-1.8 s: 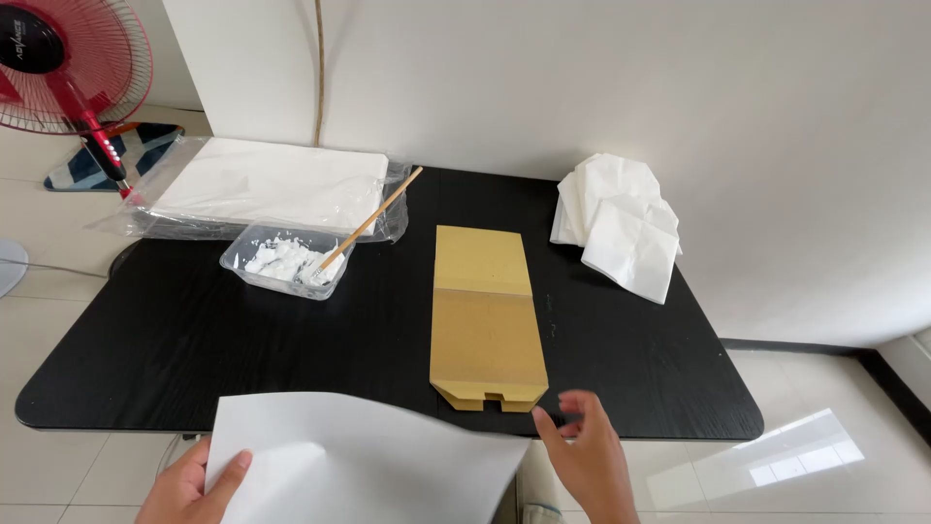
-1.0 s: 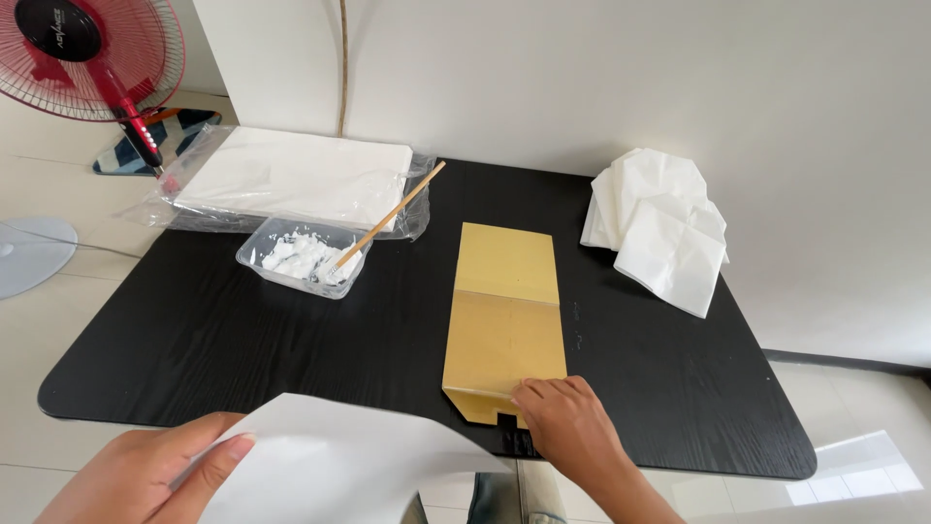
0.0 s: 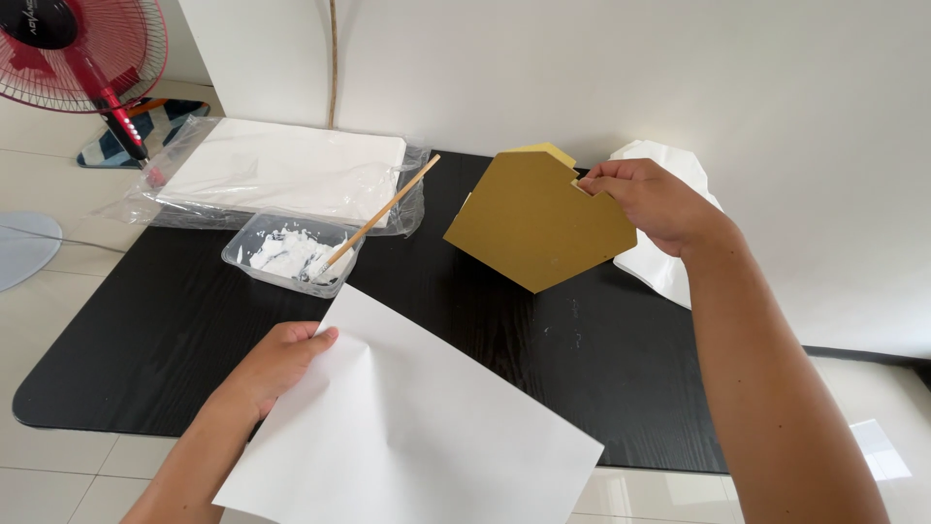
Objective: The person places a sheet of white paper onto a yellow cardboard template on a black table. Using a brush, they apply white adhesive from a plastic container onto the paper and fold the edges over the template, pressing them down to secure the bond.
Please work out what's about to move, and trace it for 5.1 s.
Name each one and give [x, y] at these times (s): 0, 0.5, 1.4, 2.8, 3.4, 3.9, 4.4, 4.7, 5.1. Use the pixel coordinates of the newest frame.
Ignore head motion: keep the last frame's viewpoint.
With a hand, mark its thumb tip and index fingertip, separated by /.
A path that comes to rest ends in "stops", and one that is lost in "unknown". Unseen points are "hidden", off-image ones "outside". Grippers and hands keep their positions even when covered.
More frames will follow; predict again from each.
white paper sheet: [407, 437] [445, 431] [485, 408] [491, 385] stops
yellow cardboard template: [535, 221] [534, 219] [501, 242] [491, 314] [490, 322] [486, 318] stops
left hand: [338, 333]/[351, 345] [348, 344]/[356, 357] [375, 340]/[365, 318] [390, 330]/[380, 312] [391, 329]/[386, 311] [390, 328]/[385, 310] [391, 328]/[387, 311] [394, 331]/[388, 312] [388, 329]/[366, 290]
right hand: [591, 181]/[577, 192] [583, 173]/[570, 191] [519, 227]/[542, 232] [493, 409]/[504, 386] [489, 433]/[501, 406] [479, 432]/[496, 402] [477, 432]/[494, 397] [533, 399]/[553, 366] [504, 427]/[502, 404]

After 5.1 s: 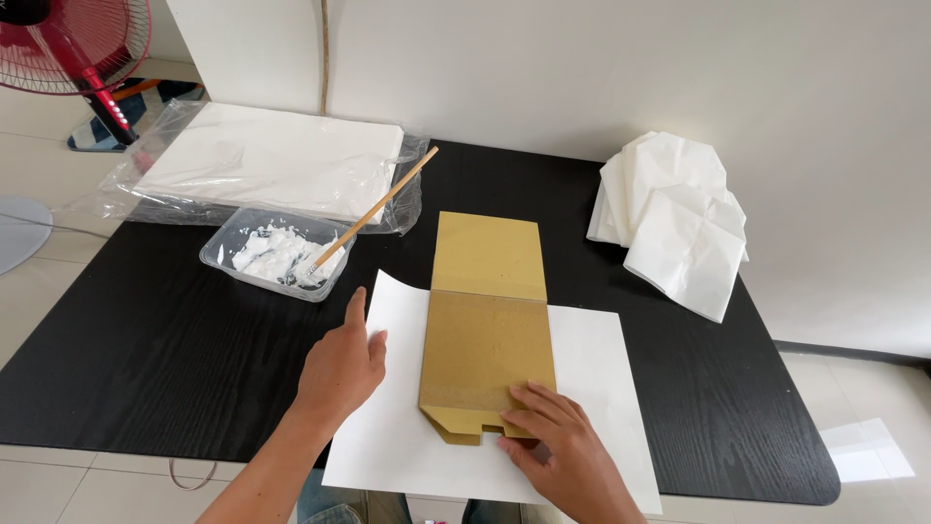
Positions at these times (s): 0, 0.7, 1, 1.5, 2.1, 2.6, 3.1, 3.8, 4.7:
white paper sheet: [495, 396] [489, 392] [493, 394] [491, 394] [495, 394] [496, 393] [515, 396] stops
yellow cardboard template: [489, 322] [493, 322] [491, 318] [486, 321] [490, 321] [492, 320] [495, 319] [504, 316] [498, 303]
left hand: [381, 335]/[358, 292] [379, 313]/[353, 343] [384, 319]/[356, 346] [379, 322]/[354, 346] [381, 321]/[356, 348] [385, 318]/[360, 346] [449, 301]/[418, 317] [479, 328]/[464, 343] [455, 373]/[452, 309]
right hand: [504, 444]/[503, 418] [515, 429]/[508, 413] [515, 422]/[502, 405] [513, 423]/[496, 409] [518, 418]/[503, 412] [516, 419]/[501, 409] [509, 433]/[500, 423] [503, 437]/[515, 436] [497, 437]/[523, 444]

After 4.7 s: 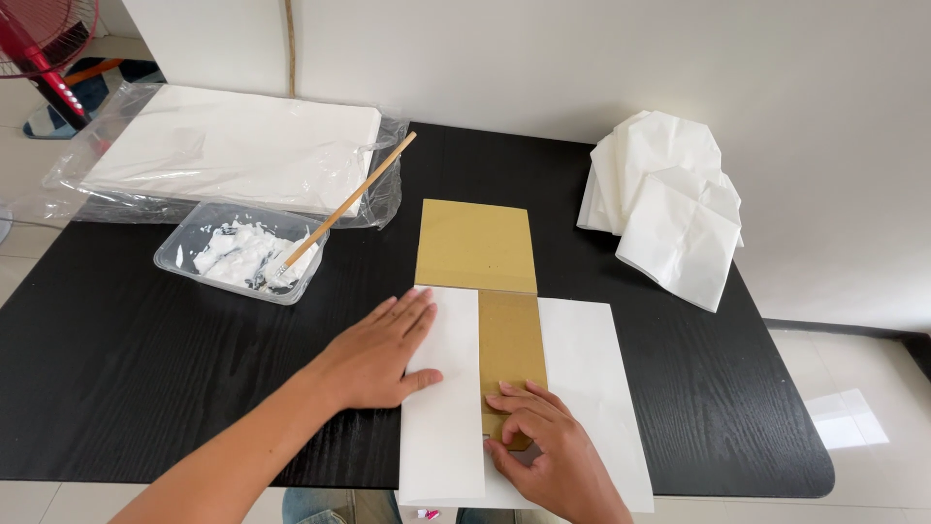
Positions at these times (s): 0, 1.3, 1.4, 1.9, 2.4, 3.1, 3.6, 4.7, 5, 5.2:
white paper sheet: [502, 396] [507, 408] [507, 410] [477, 408] [475, 408] [475, 403] [477, 396] [470, 372] stops
yellow cardboard template: [482, 313] [502, 308] [502, 308] [502, 308] [502, 308] [502, 308] [473, 270] [465, 254] stops
left hand: [440, 375]/[436, 306] [441, 486]/[478, 337] [467, 440]/[466, 341] [483, 409]/[463, 341] [475, 384]/[469, 322] [483, 390]/[485, 330] [485, 393]/[483, 324] [466, 331]/[471, 291] stops
right hand: [485, 445]/[513, 452] [631, 495]/[629, 513] [636, 490]/[637, 511] [567, 473]/[571, 488] [478, 469]/[466, 438] [536, 375]/[542, 341] [486, 366]/[502, 306] [469, 395]/[495, 335] [504, 461]/[500, 421] [481, 481]/[471, 440]

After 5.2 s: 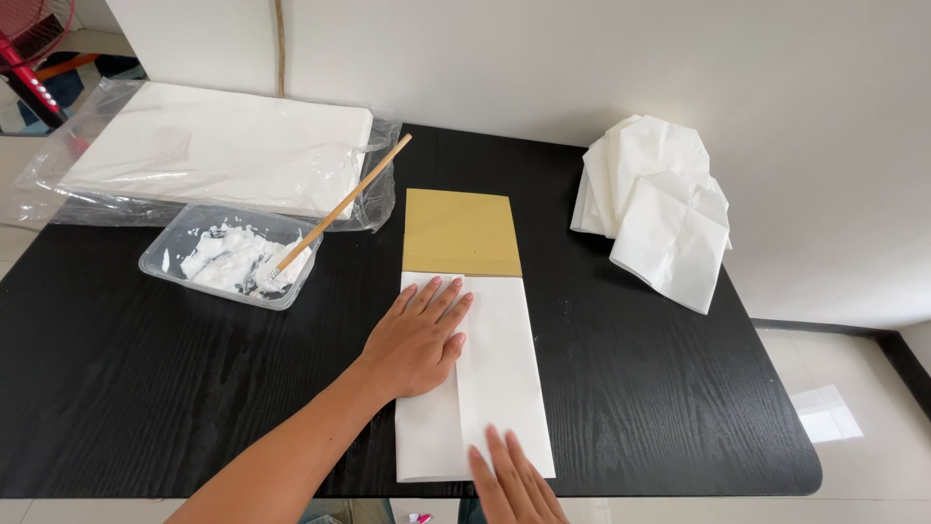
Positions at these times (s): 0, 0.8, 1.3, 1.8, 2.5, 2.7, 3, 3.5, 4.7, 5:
white paper sheet: [470, 376] [466, 365] [464, 362] [467, 362] [498, 370] [494, 373] [498, 357] [505, 355] stops
wooden-handled brush: [342, 205] [342, 205] [342, 205] [342, 205] [342, 205] [342, 205] [342, 205] [342, 205] [266, 173] [264, 177]
left hand: [462, 336]/[469, 295] [463, 327]/[469, 286] [462, 328]/[468, 286] [467, 332]/[466, 283] [466, 337]/[464, 291] [483, 330]/[475, 292] [503, 322]/[497, 280] [487, 316]/[481, 301] [499, 321]/[494, 285] [503, 328]/[500, 284]
right hand: [481, 490]/[470, 449] outside/[354, 499] [484, 473]/[468, 427] [488, 465]/[505, 393] [662, 444]/[698, 427] [703, 412]/[736, 403] [692, 328]/[718, 308] [378, 184]/[381, 195] [284, 139]/[269, 135] [268, 147]/[260, 153]

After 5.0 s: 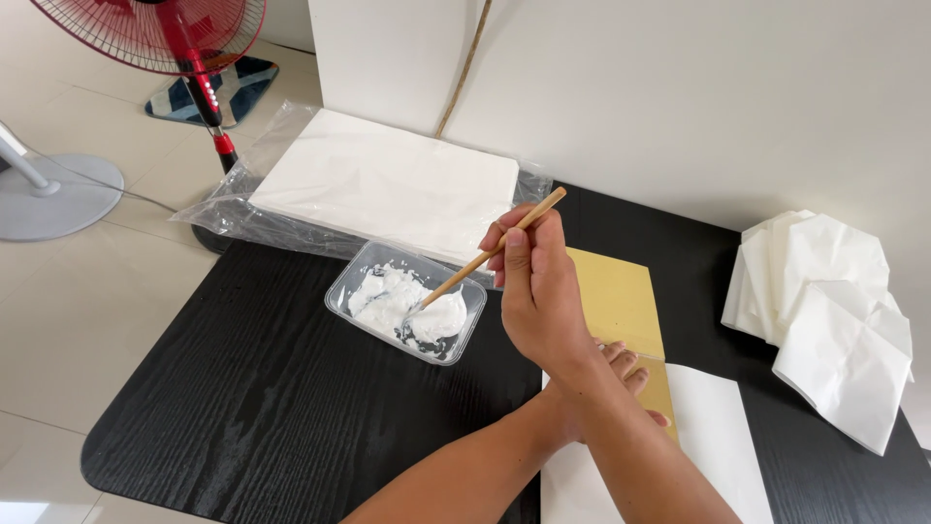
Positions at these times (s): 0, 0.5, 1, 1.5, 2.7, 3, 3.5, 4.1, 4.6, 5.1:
wooden-handled brush: [487, 253] [515, 250] [801, 349] [897, 407] outside outside outside outside outside outside
left hand: [657, 427]/[640, 368] [645, 418]/[645, 378] [660, 418]/[645, 373] [700, 385]/[685, 360] [736, 394]/[727, 386] [735, 390]/[725, 381] [733, 387]/[723, 383] [732, 387]/[720, 380] stops
right hand: [513, 233]/[499, 235] [575, 223]/[559, 218] outside/[917, 358] outside outside outside outside outside outside outside

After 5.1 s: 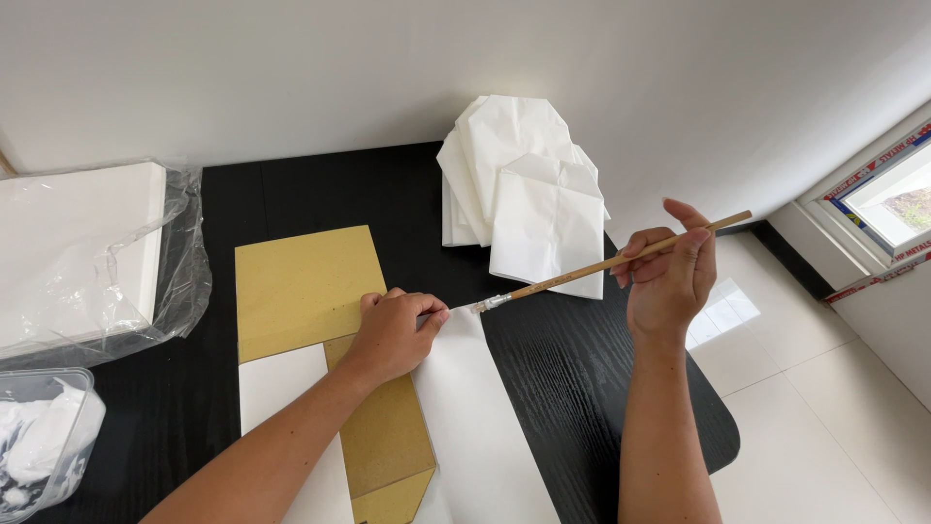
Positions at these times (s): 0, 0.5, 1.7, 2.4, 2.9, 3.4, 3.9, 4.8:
wooden-handled brush: [612, 262] [611, 262] [669, 258] [656, 258] [655, 259] [654, 261] [635, 265] [659, 271]
left hand: [446, 319]/[444, 313] [446, 320]/[444, 314] [444, 315]/[444, 331] [432, 303]/[434, 326] [431, 317]/[437, 331] [431, 318]/[441, 329] [446, 314]/[447, 329] [451, 326]/[452, 318]
right hand: [712, 234]/[673, 206] [706, 237]/[669, 212] [783, 255]/[745, 230] [763, 250]/[735, 241] [754, 249]/[729, 244] [752, 246]/[727, 244] [740, 235]/[702, 220] [748, 243]/[723, 244]

